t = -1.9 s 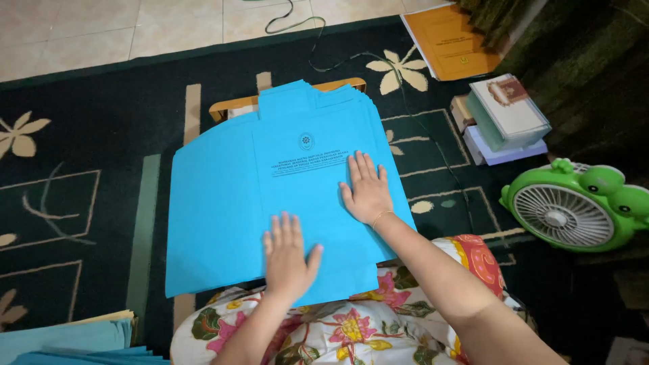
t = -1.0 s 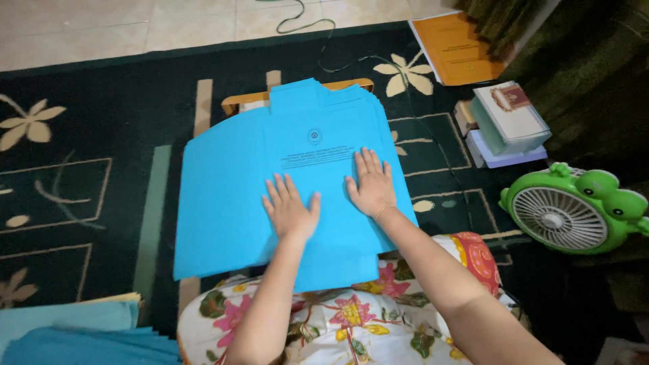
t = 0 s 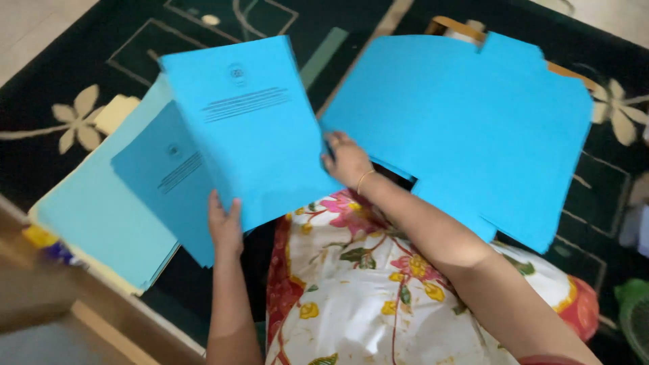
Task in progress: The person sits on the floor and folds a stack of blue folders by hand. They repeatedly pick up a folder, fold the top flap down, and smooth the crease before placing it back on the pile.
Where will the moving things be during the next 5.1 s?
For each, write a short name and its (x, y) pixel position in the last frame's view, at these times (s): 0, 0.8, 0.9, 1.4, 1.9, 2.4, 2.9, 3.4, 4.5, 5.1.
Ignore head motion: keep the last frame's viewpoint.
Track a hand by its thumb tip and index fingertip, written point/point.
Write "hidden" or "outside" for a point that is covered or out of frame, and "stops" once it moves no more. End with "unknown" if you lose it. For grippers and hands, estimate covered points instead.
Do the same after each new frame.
blue paper folder: (248, 132) (193, 174) (214, 147) stops
blue paper folder: (461, 132) (461, 132) (461, 132) (461, 132) (453, 119) (462, 117) (469, 123) (456, 124) (456, 124) (455, 118)
left hand: (237, 202)/(214, 192) (248, 191)/(222, 177) (295, 171)/(277, 148) (462, 146)/(450, 110) (461, 149)/(449, 113) (460, 148)/(449, 110) (474, 163)/(460, 126) (478, 166)/(463, 129) (464, 153)/(455, 128) (447, 144)/(453, 121)
right hand: (323, 158)/(325, 136) (313, 183)/(303, 167) (350, 163)/(345, 146) (498, 188)/(531, 175) (523, 96)/(561, 94) (512, 144)/(540, 137) (525, 204)/(563, 196) (547, 96)/(575, 97) (497, 220)/(519, 205) (437, 171)/(451, 147)

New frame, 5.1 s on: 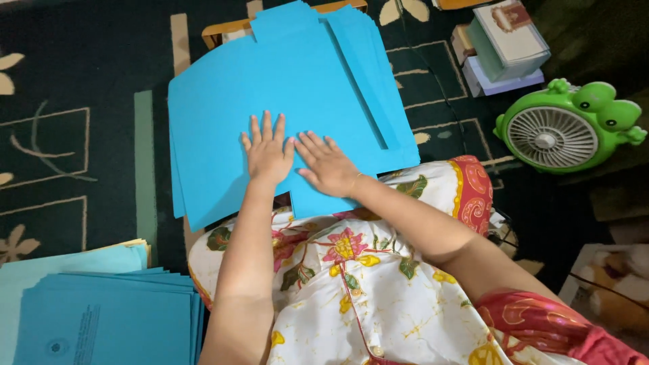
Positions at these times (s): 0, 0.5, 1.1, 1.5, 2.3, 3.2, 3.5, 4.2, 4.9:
left hand: (291, 140)/(281, 118) (295, 147)/(287, 122) (296, 146)/(290, 121) (295, 144)/(289, 119) (296, 147)/(270, 122) (337, 47)/(327, 28) (286, 68)/(267, 51) (240, 175)/(201, 177) (269, 165)/(247, 133)
right hand: (299, 172)/(295, 142) (335, 109)/(347, 79) (331, 16)/(323, 38) (283, 59)/(297, 35) (320, 164)/(327, 115) (340, 160)/(369, 112) (340, 157)/(369, 110) (339, 158)/(366, 112) (321, 166)/(347, 121)

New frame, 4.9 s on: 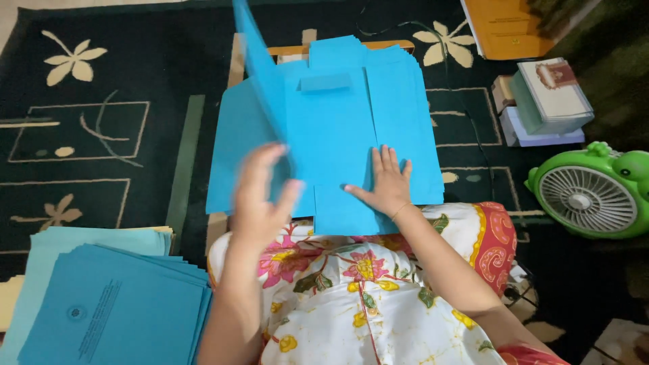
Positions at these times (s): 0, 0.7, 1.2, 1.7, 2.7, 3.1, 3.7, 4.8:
blue paper folder: (319, 137) (351, 134) (345, 137) (345, 133) (346, 135) stops
left hand: (298, 179)/(285, 149) (351, 168)/(336, 140) (350, 166)/(332, 137) (347, 162)/(329, 135) (347, 163)/(331, 138) (346, 161)/(330, 137) (347, 162)/(334, 138) (332, 131)/(308, 111)
right hand: (344, 188)/(374, 150) (357, 151)/(363, 129) (331, 91)/(336, 72) (374, 157)/(384, 130) (364, 87)/(379, 72) (385, 171)/(396, 148) (337, 103)/(336, 85) (371, 103)/(384, 87)

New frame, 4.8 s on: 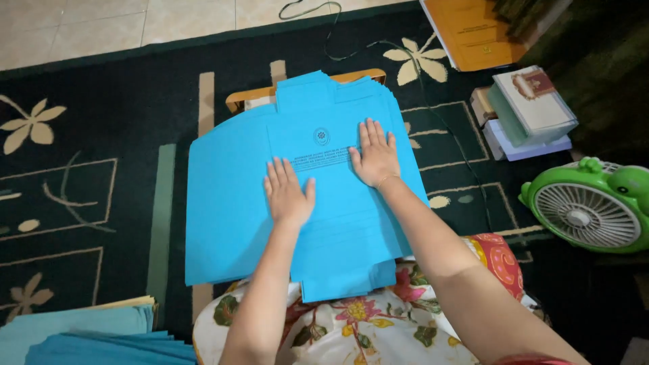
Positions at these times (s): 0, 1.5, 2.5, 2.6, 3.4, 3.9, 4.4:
blue paper folder: (333, 180) (339, 182) (335, 185) (335, 197) outside outside outside
left hand: (313, 181)/(285, 162) (338, 247)/(311, 217) (323, 203)/(289, 184) (326, 232)/(295, 210) outside outside (172, 360)/(134, 364)
right hand: (350, 147)/(361, 126) (350, 146)/(361, 125) (350, 151)/(360, 129) (351, 152)/(358, 136) (210, 271)/(204, 248) outside/(176, 348) (278, 257)/(270, 240)

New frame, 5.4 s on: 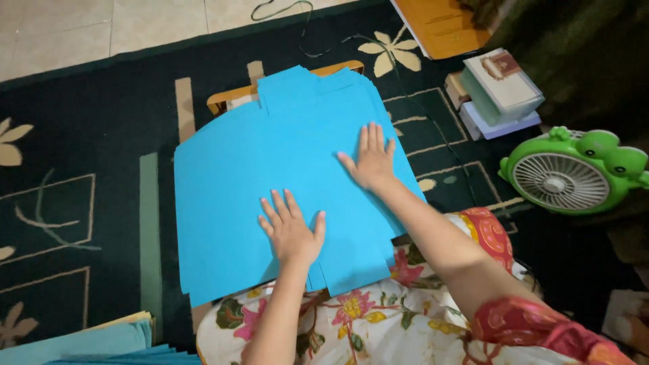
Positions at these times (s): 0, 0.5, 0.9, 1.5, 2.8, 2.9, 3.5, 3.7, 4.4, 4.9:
left hand: (322, 216)/(286, 194) (322, 215)/(286, 193) (321, 215)/(285, 193) (325, 217)/(288, 192) (326, 217)/(288, 190) (326, 217)/(289, 189) (301, 208)/(287, 189) (300, 209)/(287, 190) (319, 215)/(289, 192) (320, 214)/(290, 190)
right hand: (337, 154)/(364, 129) (333, 134)/(356, 111) (385, 211)/(418, 187) (351, 213)/(370, 181) (389, 258)/(381, 220) (388, 267)/(382, 222) (326, 227)/(333, 197) (304, 248)/(303, 215) (323, 138)/(334, 114) (311, 101)/(316, 96)

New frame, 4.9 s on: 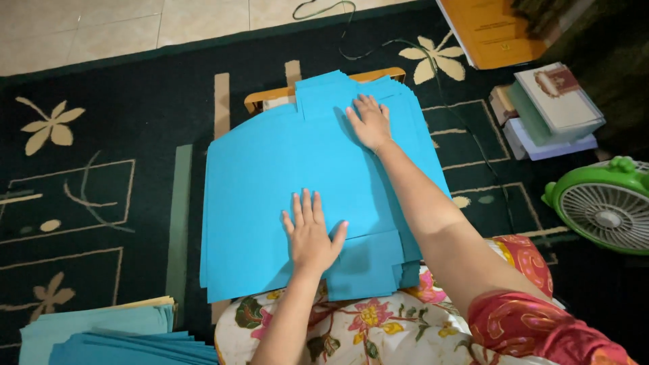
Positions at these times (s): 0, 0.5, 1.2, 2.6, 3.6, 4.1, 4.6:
blue paper folder: (306, 193) (305, 192) (309, 191) (319, 197) (313, 198) (306, 205) (356, 206)
left hand: (346, 225)/(317, 197) (346, 224)/(318, 197) (344, 224)/(316, 196) (330, 222)/(319, 196) (259, 257)/(226, 261) (182, 289)/(168, 281) (369, 254)/(352, 220)
right hand: (346, 108)/(352, 102) (348, 125)/(347, 111) (360, 135)/(370, 115) (370, 167)/(385, 141) (368, 170)/(383, 144) (371, 172)/(384, 149) (424, 146)/(409, 135)

